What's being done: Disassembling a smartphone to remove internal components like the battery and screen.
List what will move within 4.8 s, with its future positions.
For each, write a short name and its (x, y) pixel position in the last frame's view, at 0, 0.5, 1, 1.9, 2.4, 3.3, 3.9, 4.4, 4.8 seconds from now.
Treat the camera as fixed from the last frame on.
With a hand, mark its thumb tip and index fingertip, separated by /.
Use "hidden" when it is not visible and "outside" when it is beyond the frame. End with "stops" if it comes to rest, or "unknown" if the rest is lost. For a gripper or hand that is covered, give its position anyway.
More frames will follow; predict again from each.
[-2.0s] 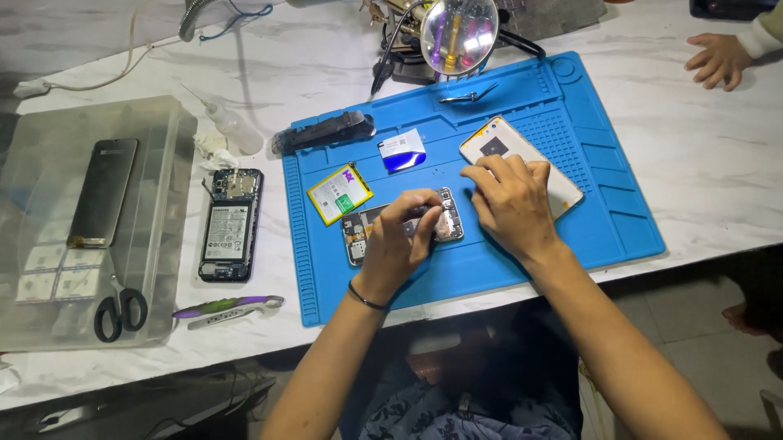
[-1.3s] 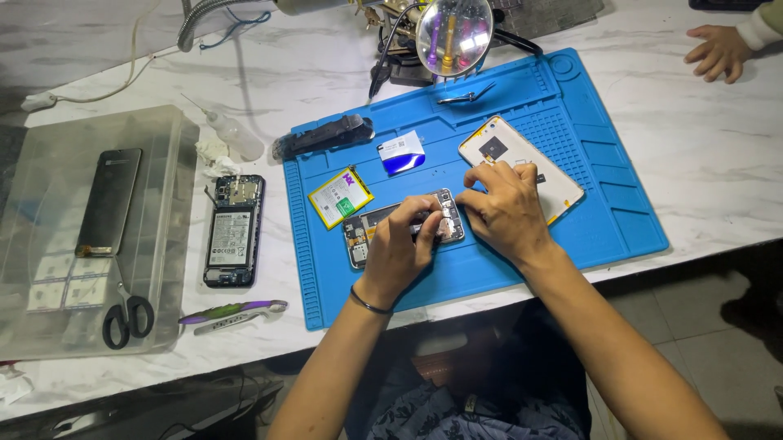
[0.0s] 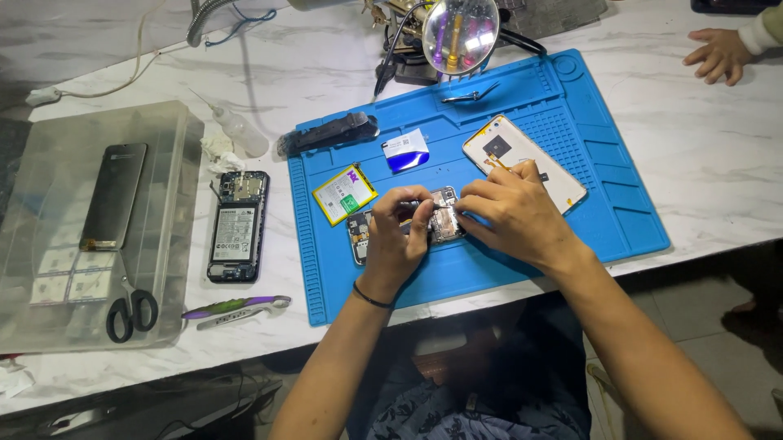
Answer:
small precision screwdriver: (410, 207) (404, 205) (398, 203) (420, 208) (422, 207) (432, 179) (430, 178) (413, 173) (402, 169)
left hand: (429, 205)/(411, 190) (427, 205)/(408, 190) (415, 202)/(393, 190) (441, 206)/(429, 193) (442, 206)/(432, 195) (458, 180)/(445, 158) (450, 186)/(446, 161) (431, 175)/(421, 153) (416, 168)/(400, 145)
right hand: (460, 213)/(462, 208) (454, 211)/(464, 209) (460, 210)/(460, 210) (448, 162)/(453, 164) (480, 182)/(469, 174) (488, 184)/(476, 183) (486, 185)/(475, 187) (462, 196)/(462, 193) (446, 197)/(455, 200)

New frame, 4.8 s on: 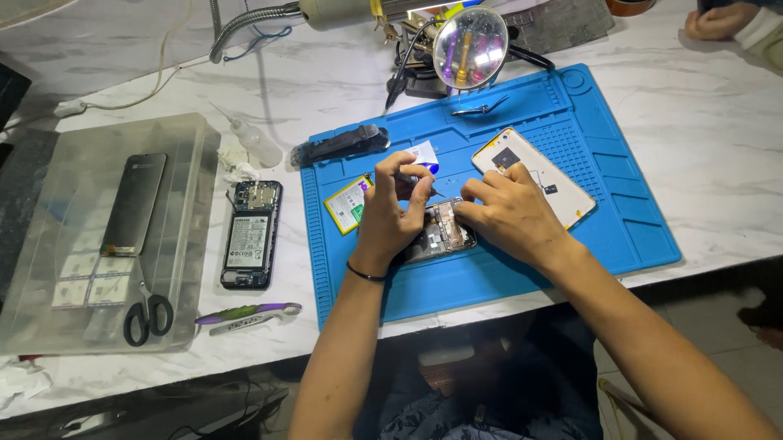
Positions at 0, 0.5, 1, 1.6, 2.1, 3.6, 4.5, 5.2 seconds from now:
small precision screwdriver: (414, 181) (406, 179) (401, 179) (394, 177) (454, 211) (415, 186) (409, 186) (395, 181)
left hand: (427, 180)/(412, 157) (424, 180)/(406, 158) (419, 178)/(399, 155) (411, 176)/(388, 155) (475, 221)/(470, 196) (433, 187)/(412, 169) (429, 187)/(408, 170) (408, 175)/(384, 161)
right hand: (456, 208)/(465, 211) (463, 206)/(459, 209) (456, 209)/(451, 211) (461, 201)/(470, 201) (493, 260)/(475, 247) (479, 239)/(482, 237) (482, 240)/(482, 247) (487, 209)/(493, 211)

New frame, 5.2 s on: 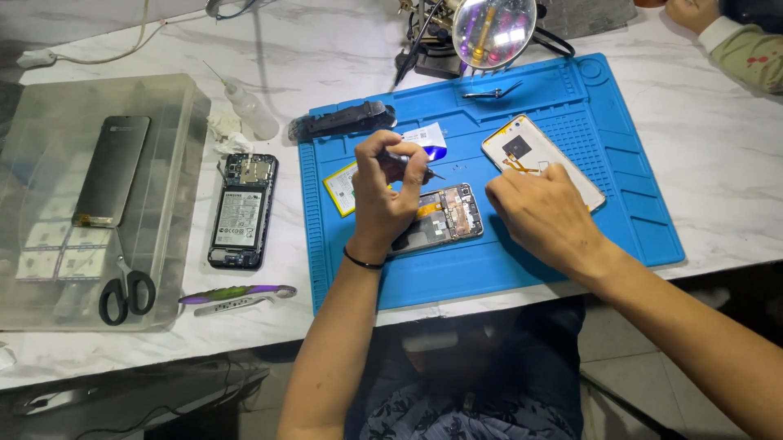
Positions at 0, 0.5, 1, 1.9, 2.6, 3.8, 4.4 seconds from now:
small precision screwdriver: (406, 161) (374, 151) (374, 151) (372, 149) (435, 170) (382, 142) (377, 142)
left hand: (421, 156)/(396, 139) (386, 143)/(358, 130) (387, 142)/(359, 131) (383, 141)/(354, 126) (464, 176)/(447, 149) (394, 139)/(358, 123) (388, 138)/(354, 122)
right hand: (497, 197)/(503, 200) (470, 161)/(474, 160) (475, 161)/(477, 159) (473, 157)/(477, 155) (495, 195)/(495, 190) (482, 185)/(487, 192) (459, 195)/(475, 205)

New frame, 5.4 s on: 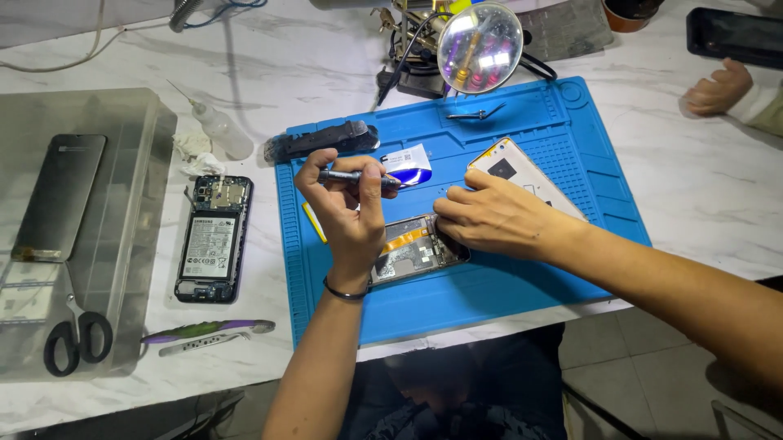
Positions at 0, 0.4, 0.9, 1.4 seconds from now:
right hand: (450, 223)/(451, 222) (455, 193)/(462, 185) (453, 179)/(455, 174) (454, 175)/(461, 168)

